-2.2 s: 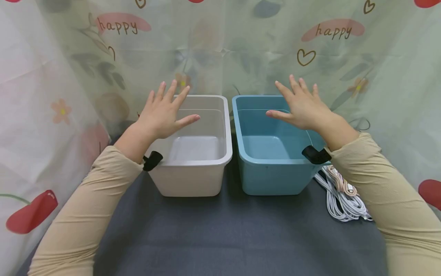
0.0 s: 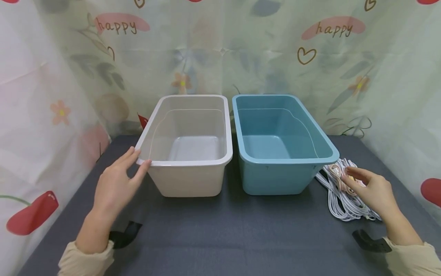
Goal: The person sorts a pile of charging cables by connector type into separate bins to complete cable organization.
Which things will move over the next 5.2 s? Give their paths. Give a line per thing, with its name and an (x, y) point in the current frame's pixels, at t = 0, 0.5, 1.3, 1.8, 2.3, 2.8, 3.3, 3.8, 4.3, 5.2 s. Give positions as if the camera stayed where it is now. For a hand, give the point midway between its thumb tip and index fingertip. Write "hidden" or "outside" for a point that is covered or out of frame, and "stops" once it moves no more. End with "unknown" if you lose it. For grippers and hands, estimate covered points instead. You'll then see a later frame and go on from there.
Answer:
small coiled pink charging cable: (338, 175) (338, 175) (338, 174) (345, 157) (351, 135) (336, 117) (316, 103) (292, 88) (262, 82) (219, 80)
right hand: (339, 171) (336, 179) (338, 175) (346, 163) (353, 143) (339, 128) (322, 115) (299, 100) (271, 91) (227, 87)

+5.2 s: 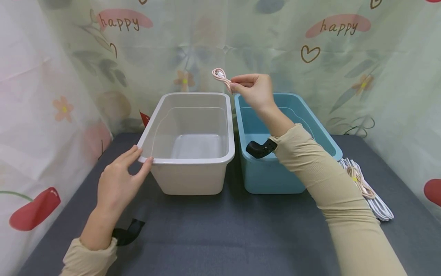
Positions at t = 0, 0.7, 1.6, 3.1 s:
small coiled pink charging cable: (223, 78) (209, 85) (213, 94) (213, 145)
right hand: (230, 85) (214, 90) (216, 97) (213, 91)

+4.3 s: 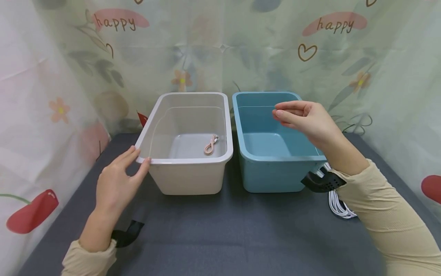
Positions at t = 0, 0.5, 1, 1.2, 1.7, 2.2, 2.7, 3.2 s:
right hand: (273, 112) (310, 128) (342, 143) (347, 153) (345, 172) (343, 179) (346, 181) (354, 177)

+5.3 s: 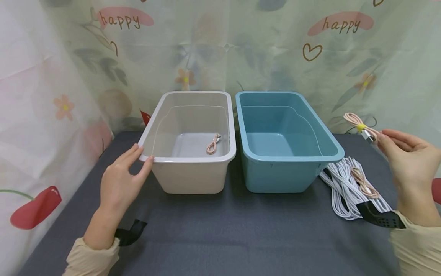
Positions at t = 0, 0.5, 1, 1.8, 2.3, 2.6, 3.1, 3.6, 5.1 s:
pink charging cable with yellow tie: (361, 126) (348, 114) (316, 101) (262, 94) (235, 94) (223, 96) (209, 98) (202, 95) (199, 102)
right hand: (372, 133) (359, 119) (329, 104) (275, 94) (249, 93) (236, 93) (221, 93) (213, 93) (209, 102)

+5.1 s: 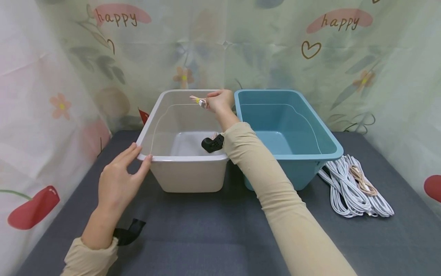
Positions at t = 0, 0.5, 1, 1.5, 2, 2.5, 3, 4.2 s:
pink charging cable with yellow tie: (198, 100) (209, 147) stops
right hand: (207, 101) (204, 100) (206, 90) (222, 90) (248, 100) (285, 111) (327, 127) (361, 168)

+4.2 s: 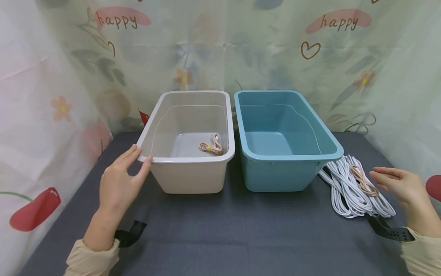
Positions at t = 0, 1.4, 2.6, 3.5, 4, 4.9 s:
long coiled pink charging cable: (364, 182) (365, 182) (360, 153) (360, 128) (348, 119) (313, 105)
right hand: (362, 169) (371, 184) (365, 158) (367, 134) (358, 126) (322, 111)

